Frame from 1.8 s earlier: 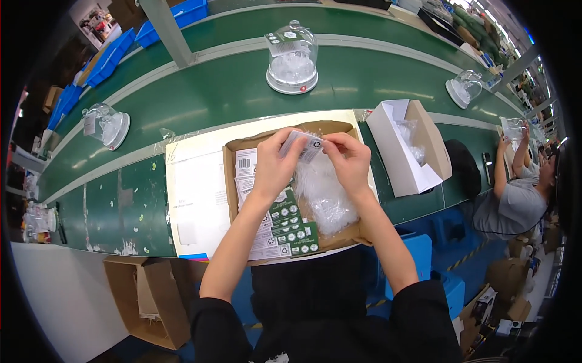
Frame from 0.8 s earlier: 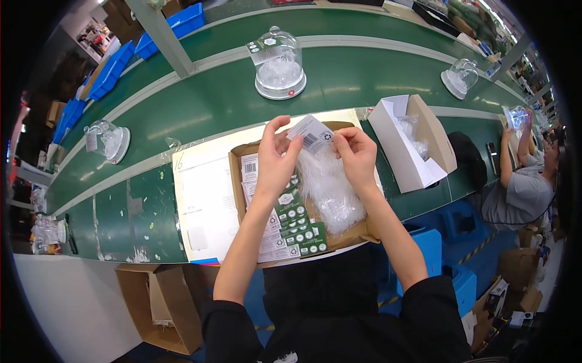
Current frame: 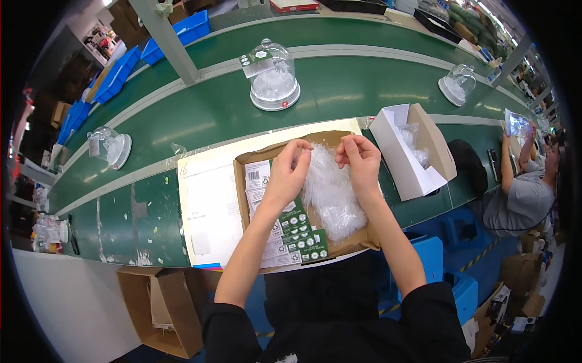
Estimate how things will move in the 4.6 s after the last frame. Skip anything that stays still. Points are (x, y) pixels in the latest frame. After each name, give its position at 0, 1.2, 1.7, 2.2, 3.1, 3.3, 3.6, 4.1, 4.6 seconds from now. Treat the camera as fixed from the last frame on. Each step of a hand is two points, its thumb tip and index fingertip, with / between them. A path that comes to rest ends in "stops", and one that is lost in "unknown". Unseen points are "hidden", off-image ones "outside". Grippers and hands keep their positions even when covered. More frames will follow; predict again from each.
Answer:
green and white hang tag with barcode: hidden (298, 183) (303, 190) (307, 190) (303, 182) (301, 180) (303, 183) (299, 179) (293, 180)
left hand: (308, 153)/(309, 153) (289, 147)/(295, 161) (293, 146)/(308, 163) (299, 145)/(311, 161) (295, 143)/(301, 154) (293, 142)/(299, 155) (296, 145)/(301, 157) (291, 142)/(293, 151) (282, 141)/(287, 155)
right hand: (348, 138)/(341, 139) (303, 166)/(303, 164) (309, 175)/(307, 172) (312, 172)/(310, 170) (322, 169)/(319, 165) (323, 166)/(318, 166) (312, 173)/(309, 172) (310, 169)/(306, 164) (312, 173)/(307, 174)

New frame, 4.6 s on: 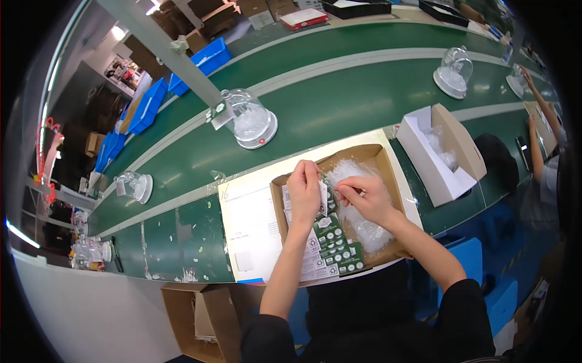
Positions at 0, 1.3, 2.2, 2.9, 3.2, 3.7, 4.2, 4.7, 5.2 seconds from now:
green and white hang tag with barcode: (325, 197) (327, 207) (332, 177) (344, 181) (337, 179) (339, 179) (341, 180) stops
left hand: (310, 162)/(317, 174) (321, 164)/(326, 177) (319, 166)/(314, 158) (329, 173)/(324, 173) (323, 170)/(319, 171) (320, 168)/(319, 164) (329, 171)/(336, 166) (334, 172)/(340, 166) (337, 173)/(340, 167)
right hand: (341, 189)/(337, 190) (338, 195)/(335, 196) (348, 178)/(346, 181) (364, 159)/(355, 160) (358, 165)/(350, 164) (353, 173)/(345, 171) (354, 173)/(345, 166) (349, 176)/(346, 170) (353, 170)/(348, 170)

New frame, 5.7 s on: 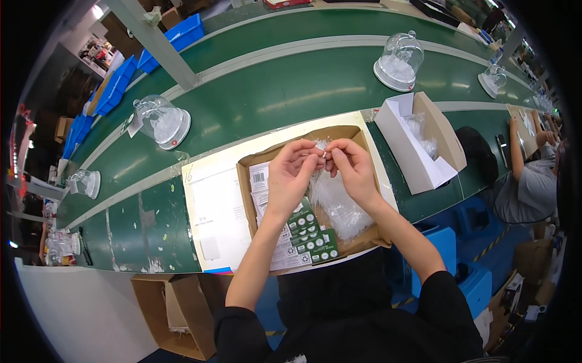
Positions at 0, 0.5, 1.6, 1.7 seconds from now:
green and white hang tag with barcode: (320, 162) (327, 163) (318, 174) (318, 175)
left hand: (314, 155)/(314, 146) (319, 157)/(318, 153) (308, 159)/(305, 159) (308, 159)/(305, 159)
right hand: (334, 151)/(326, 152) (338, 153)/(332, 154) (323, 161)/(320, 158) (323, 161)/(320, 158)

